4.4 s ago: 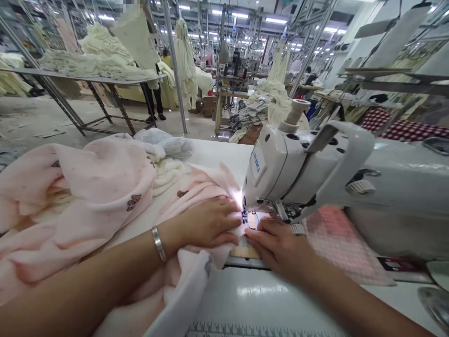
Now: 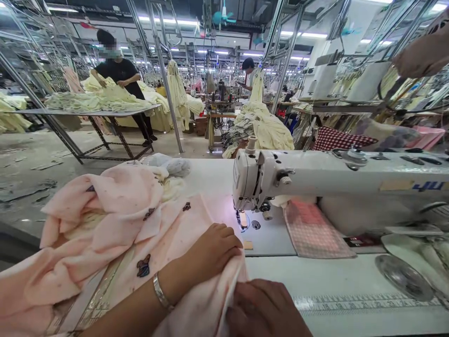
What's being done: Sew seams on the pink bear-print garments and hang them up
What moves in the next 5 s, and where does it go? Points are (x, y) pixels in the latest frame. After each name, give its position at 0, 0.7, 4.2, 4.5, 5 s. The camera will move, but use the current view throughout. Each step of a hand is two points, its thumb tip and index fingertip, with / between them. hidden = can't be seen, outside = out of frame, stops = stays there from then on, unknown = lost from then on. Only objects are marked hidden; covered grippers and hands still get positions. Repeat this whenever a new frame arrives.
pink bear-print garment: (137, 253) (135, 260) (125, 245) (131, 248) (141, 241)
left hand: (240, 249)/(241, 251) (233, 251)/(236, 253) (210, 276)/(213, 247) (230, 256)/(229, 257) (238, 272)/(242, 265)
right hand: (233, 317)/(234, 312) (250, 323)/(244, 317) unknown

